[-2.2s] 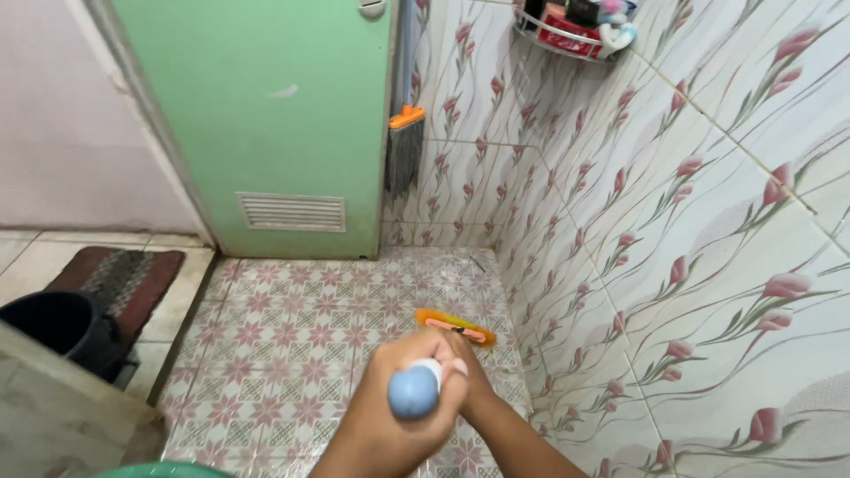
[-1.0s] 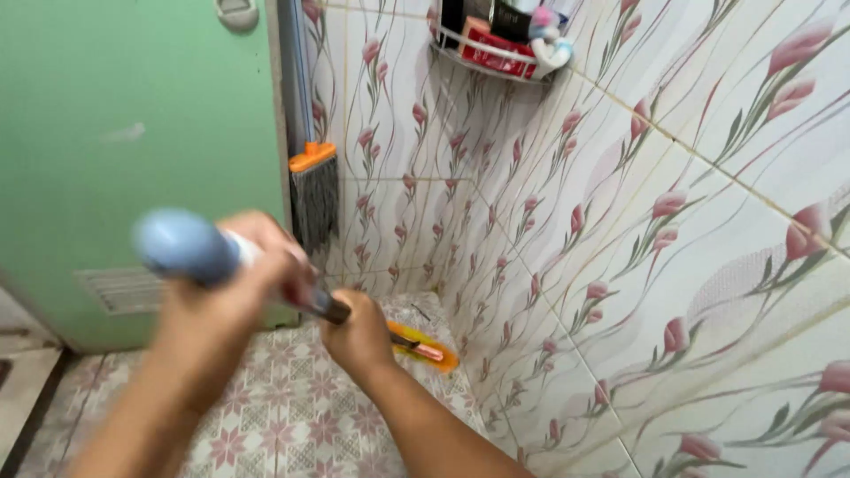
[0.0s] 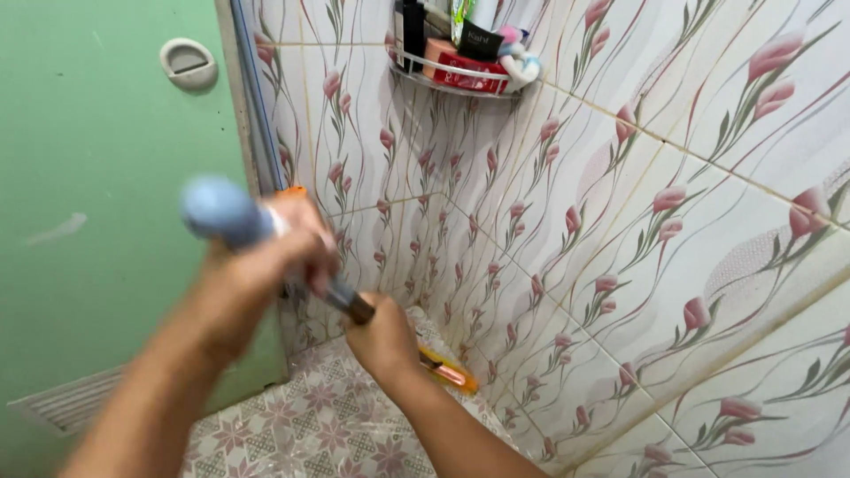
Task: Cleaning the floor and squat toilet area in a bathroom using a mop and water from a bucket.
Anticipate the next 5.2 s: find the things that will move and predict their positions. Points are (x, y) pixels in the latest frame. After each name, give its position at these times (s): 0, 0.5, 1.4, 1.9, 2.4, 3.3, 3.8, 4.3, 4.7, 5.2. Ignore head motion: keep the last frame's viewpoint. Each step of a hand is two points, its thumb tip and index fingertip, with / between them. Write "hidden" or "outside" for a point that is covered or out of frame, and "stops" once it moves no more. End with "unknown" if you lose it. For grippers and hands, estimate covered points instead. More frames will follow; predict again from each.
long-handled floor brush with orange head: (380, 325) (364, 268) (421, 273) (407, 288) (490, 411) (432, 364) outside outside outside outside
left hand: (314, 237)/(309, 255) (290, 72)/(286, 95) (339, 47)/(330, 59) (294, 87)/(277, 98) (391, 209)/(384, 214) (223, 160)/(205, 167) (260, 374)/(246, 374) (346, 389)/(329, 377) (478, 380)/(458, 380) (681, 397)/(662, 369)
right hand: (347, 315)/(352, 317) (335, 229)/(339, 236) (379, 197)/(381, 204) (348, 205)/(348, 210) (440, 332)/(450, 335) (299, 245)/(328, 240) outside (440, 451)/(445, 455) (516, 444)/(528, 450) (629, 459)/(627, 457)

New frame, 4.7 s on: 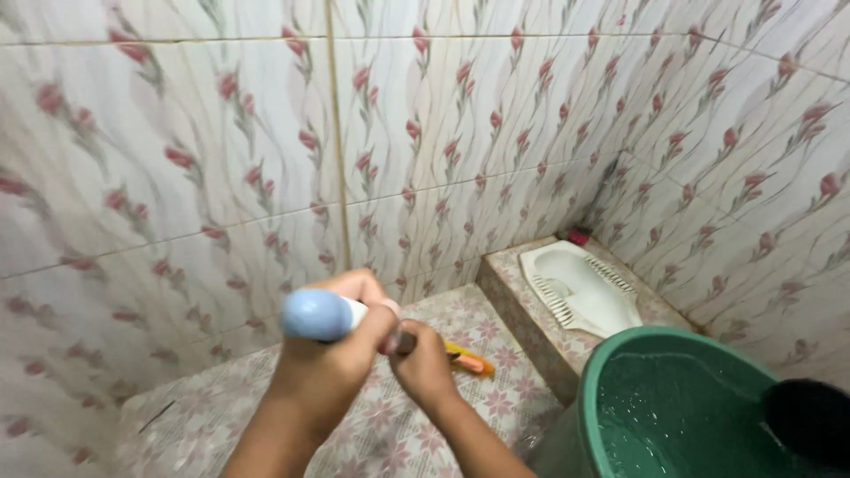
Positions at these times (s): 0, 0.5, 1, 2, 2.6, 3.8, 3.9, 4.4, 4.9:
long-handled floor brush with orange head: (416, 345) (426, 292) (376, 256) (463, 257) (463, 257) (463, 257) (463, 257) (463, 257) (466, 282)
left hand: (403, 326)/(398, 346) (435, 202)/(408, 205) (358, 58)/(335, 61) (291, 127)/(279, 118) (321, 142)/(304, 125) (446, 201)/(435, 190) (451, 210)/(441, 200) (439, 241)/(432, 238) (443, 243)/(437, 241)
right hand: (385, 347)/(389, 340) (405, 274)/(401, 275) (361, 206)/(366, 194) (338, 185)/(344, 175) (409, 198)/(423, 177) (507, 257)/(515, 249) (504, 265)/(512, 258) (473, 301)/(483, 297) (465, 305)/(461, 306)

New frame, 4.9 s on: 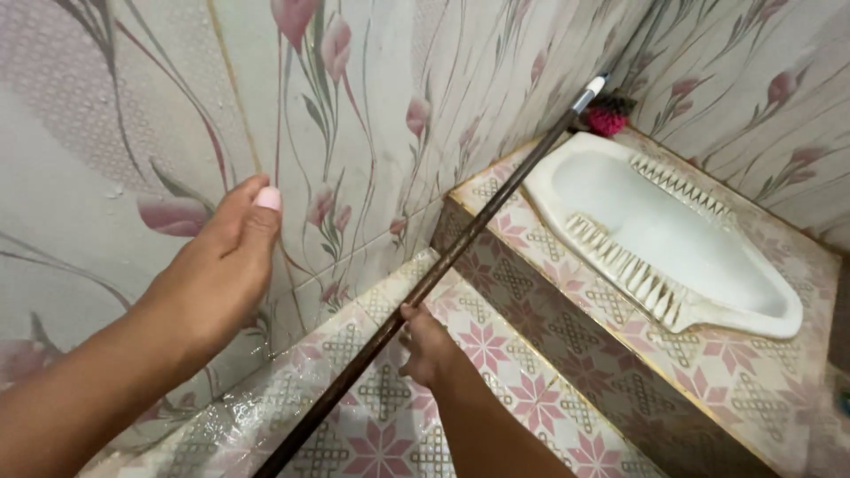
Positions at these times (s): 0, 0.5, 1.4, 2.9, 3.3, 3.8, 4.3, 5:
long-handled floor brush with orange head: (405, 311) (237, 175) hidden hidden hidden hidden hidden hidden
left hand: (271, 195)/(263, 178) (123, 7)/(142, 15) unknown
right hand: (404, 303)/(396, 299) (350, 184)/(346, 197) unknown

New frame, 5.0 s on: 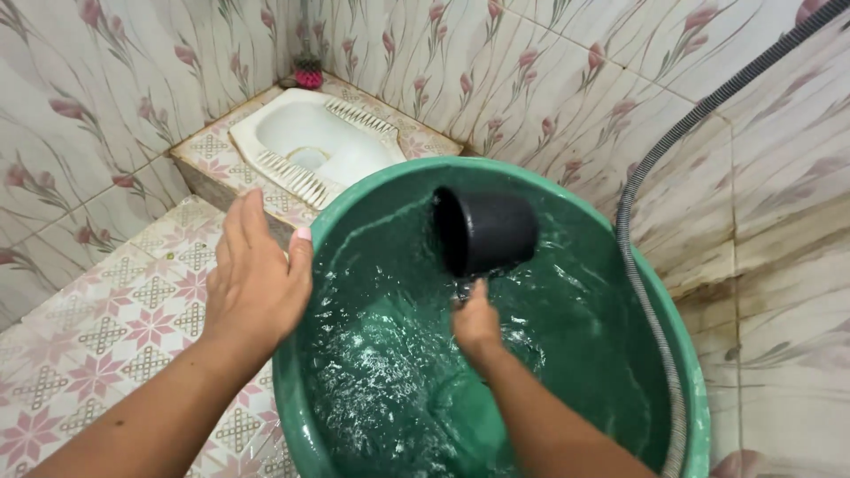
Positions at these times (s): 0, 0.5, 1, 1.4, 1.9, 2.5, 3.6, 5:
black plastic water dipper: (483, 234) (222, 339) hidden hidden hidden hidden (453, 349) hidden
left hand: (301, 233)/(248, 190) outside unknown
right hand: (456, 300)/(480, 283) (259, 388)/(283, 395) unknown

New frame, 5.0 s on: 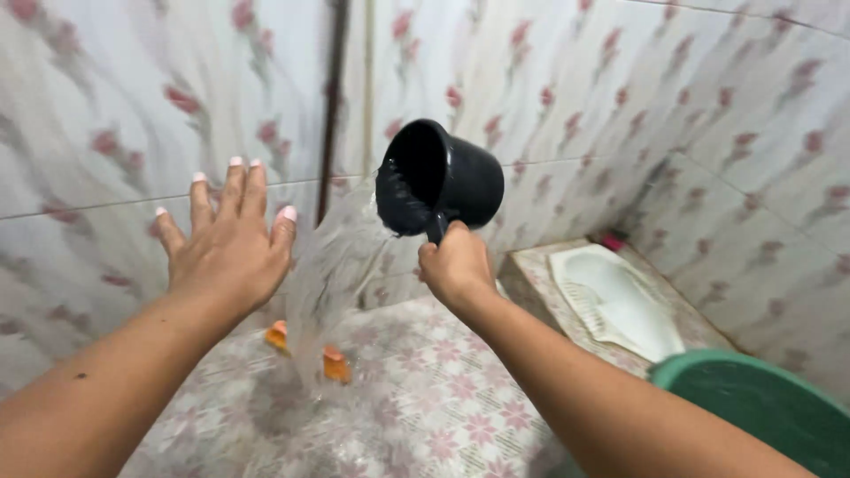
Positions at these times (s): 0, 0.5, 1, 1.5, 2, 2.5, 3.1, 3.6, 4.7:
black plastic water dipper: (440, 181) (315, 98) (463, 193) (708, 278) (780, 418) (717, 407) (680, 262) (413, 158) (469, 139)
left hand: (286, 217)/(250, 166) (179, 225)/(126, 171) (348, 232)/(311, 185) (581, 262)/(550, 214) (660, 309)/(632, 262) (654, 309)/(626, 261) (507, 229)/(475, 180) (249, 211)/(194, 153) (297, 232)/(268, 184)
right hand: (431, 243)/(441, 248) (341, 213)/(349, 187) (460, 244)/(464, 244) (688, 322)/(691, 331) outside (690, 416)/(687, 427) (654, 295)/(653, 297) (389, 207)/(395, 228) (484, 235)/(491, 231)

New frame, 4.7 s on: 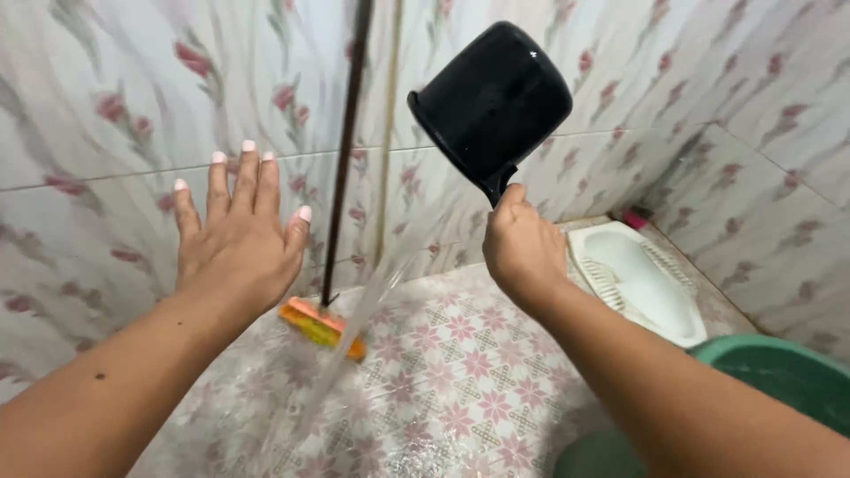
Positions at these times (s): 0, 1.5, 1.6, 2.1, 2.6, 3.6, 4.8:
black plastic water dipper: (491, 106) (778, 412) (790, 398) (826, 261) (677, 108) outside (809, 362)
left hand: (300, 216)/(261, 159) (735, 272)/(705, 222) (725, 265)/(696, 214) (646, 202)/(623, 150) (496, 136)/(481, 89) (680, 183)/(671, 134) (700, 185)/(690, 138)
right hand: (507, 216)/(514, 210) (729, 435)/(731, 433) (754, 422)/(759, 431) (786, 298)/(782, 306) (626, 181)/(647, 177) (804, 321)/(817, 353) (769, 396)/(755, 400)

